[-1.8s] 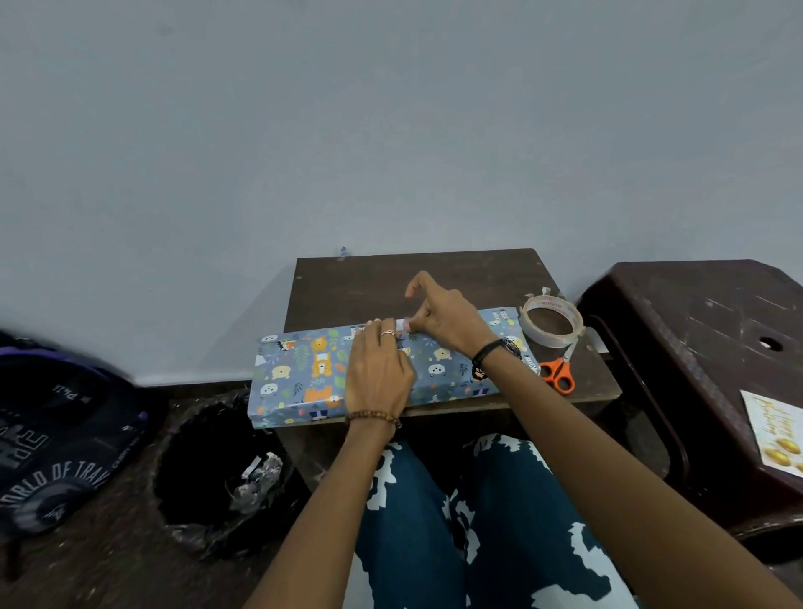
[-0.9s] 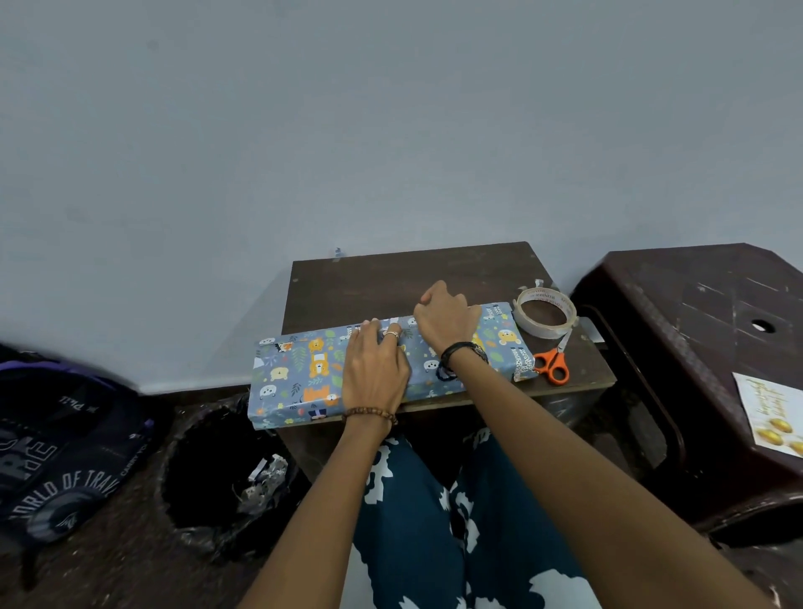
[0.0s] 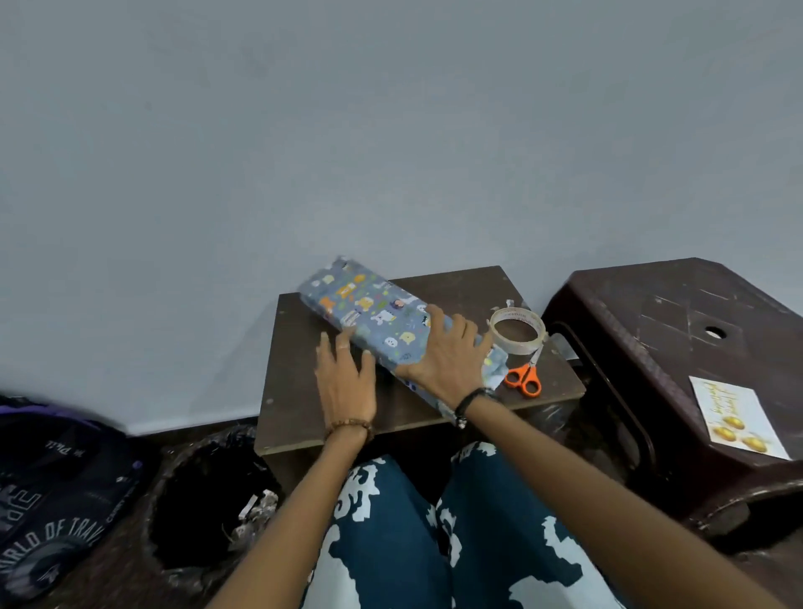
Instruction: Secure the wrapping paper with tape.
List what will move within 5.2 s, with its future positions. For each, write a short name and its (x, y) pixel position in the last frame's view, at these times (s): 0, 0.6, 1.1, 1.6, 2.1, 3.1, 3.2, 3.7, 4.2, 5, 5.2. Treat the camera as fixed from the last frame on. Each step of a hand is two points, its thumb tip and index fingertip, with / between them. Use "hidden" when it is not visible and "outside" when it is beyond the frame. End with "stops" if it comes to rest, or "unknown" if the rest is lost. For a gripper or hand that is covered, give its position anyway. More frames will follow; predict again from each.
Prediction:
box wrapped in blue animal-print paper: (395, 333) (386, 343) (388, 347) (389, 347) (393, 342) (394, 335) stops
left hand: (365, 351)/(353, 327) (428, 410)/(377, 374) (376, 441)/(371, 385) (370, 425)/(372, 399) (394, 414)/(401, 404) (400, 412)/(382, 389) (397, 412)/(380, 392) (417, 408)/(378, 398) (393, 421)/(369, 392) (377, 428)/(368, 408) (387, 421)/(376, 406)
right hand: (390, 366)/(428, 309) (459, 392)/(458, 356) (455, 406)/(455, 383) (468, 404)/(451, 382) (461, 388)/(455, 382) (459, 394)/(470, 369) (457, 392)/(469, 371) (461, 397)/(471, 371) (444, 401)/(467, 365) (456, 402)/(465, 367) (455, 409)/(454, 366)

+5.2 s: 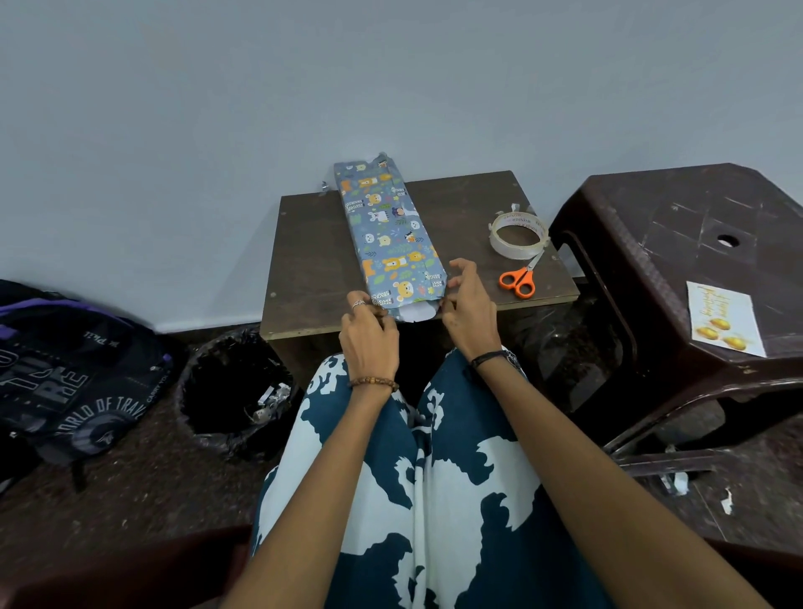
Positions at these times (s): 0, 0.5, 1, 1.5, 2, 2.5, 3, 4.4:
left hand: (381, 314)/(371, 300) (383, 309)/(371, 299) (369, 293)/(384, 317) (383, 295)/(385, 300) (383, 294)/(384, 303) (380, 293)/(385, 312) (377, 293)/(382, 320) (377, 294)/(386, 314)
right hand: (448, 307)/(450, 267) (443, 307)/(452, 265) (443, 288)/(457, 267) (435, 283)/(456, 267) (436, 282)/(447, 263) (433, 279)/(445, 265) (440, 282)/(456, 262) (427, 288)/(444, 265)

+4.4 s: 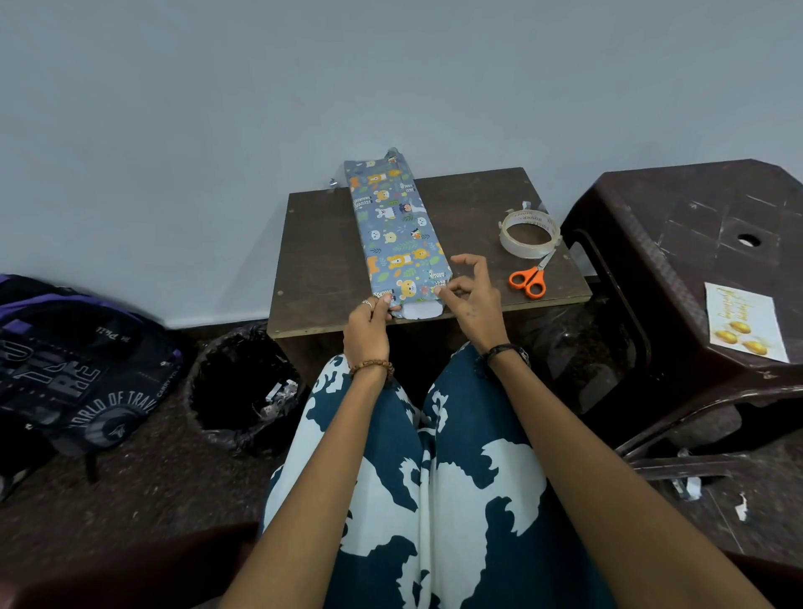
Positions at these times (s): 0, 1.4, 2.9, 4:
left hand: (384, 294)/(394, 313) (386, 293)/(400, 310) (414, 327)/(394, 303) (392, 296)/(387, 303)
right hand: (435, 287)/(453, 264) (440, 283)/(450, 266) (447, 283)/(443, 285) (437, 302)/(441, 289)

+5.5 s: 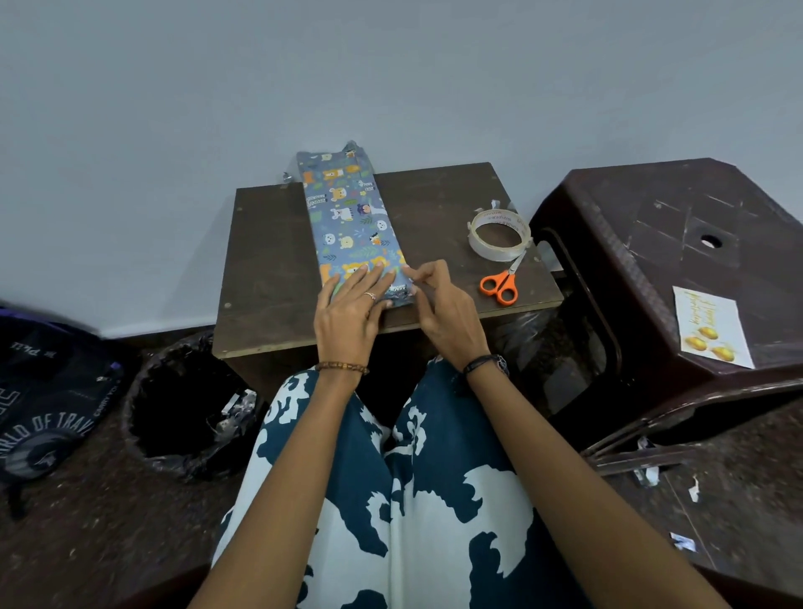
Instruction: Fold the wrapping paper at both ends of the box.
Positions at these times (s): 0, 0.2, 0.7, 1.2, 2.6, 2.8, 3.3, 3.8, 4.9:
roll of clear tape: (498, 235) (498, 235) (494, 226) (471, 238) stops
small piece of clear tape: hidden hidden hidden hidden (439, 257) (439, 271) (436, 285) (444, 271) (405, 227)
right hand: (414, 287)/(418, 281) (445, 260)/(444, 250) (473, 228)/(468, 231) (467, 267)/(462, 268) (446, 248)/(453, 227) (445, 255)/(456, 240) (450, 290)/(444, 290) (486, 294)/(469, 274) (428, 226)/(422, 217)

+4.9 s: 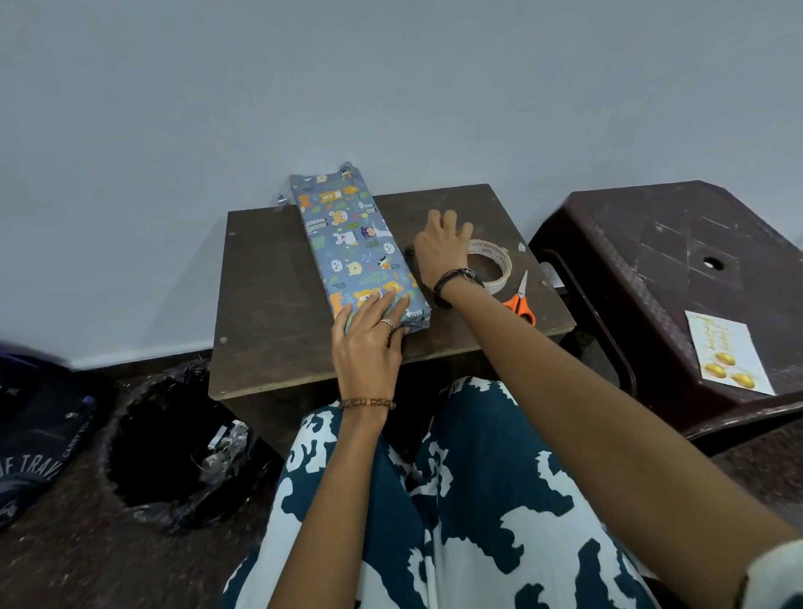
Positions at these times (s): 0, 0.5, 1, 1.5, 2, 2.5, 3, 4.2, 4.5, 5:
small piece of clear tape: hidden hidden hidden hidden (446, 283) (419, 325) stops
left hand: (399, 330)/(404, 294) (400, 326)/(404, 294) (400, 322)/(405, 293) (402, 323)/(405, 293) (403, 328)/(405, 294) (398, 322)/(405, 292) (393, 321)/(402, 327) stops
right hand: (434, 251)/(427, 241) (463, 231)/(440, 205) (456, 267)/(453, 252) (453, 273)/(453, 281) (456, 275)/(452, 285) (420, 329)/(424, 315) (422, 330)/(447, 321) (425, 322)/(434, 310) (429, 327)/(428, 325) (427, 336)/(435, 318)

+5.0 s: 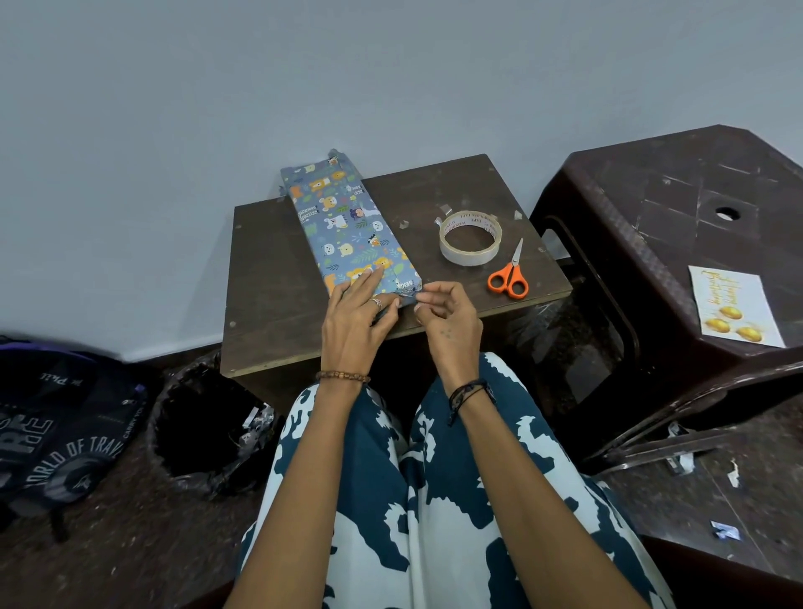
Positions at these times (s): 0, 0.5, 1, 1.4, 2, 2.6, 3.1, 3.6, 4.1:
left hand: (394, 300)/(391, 304) (392, 299)/(392, 301) (393, 298)/(388, 299) (397, 300)/(390, 298) (395, 298)/(390, 303) (388, 293)/(381, 287) (402, 307)/(380, 302) stops
right hand: (417, 309)/(423, 292) (411, 301)/(428, 289) (407, 291)/(438, 284) (410, 294)/(415, 266) (411, 295)/(413, 268) stops

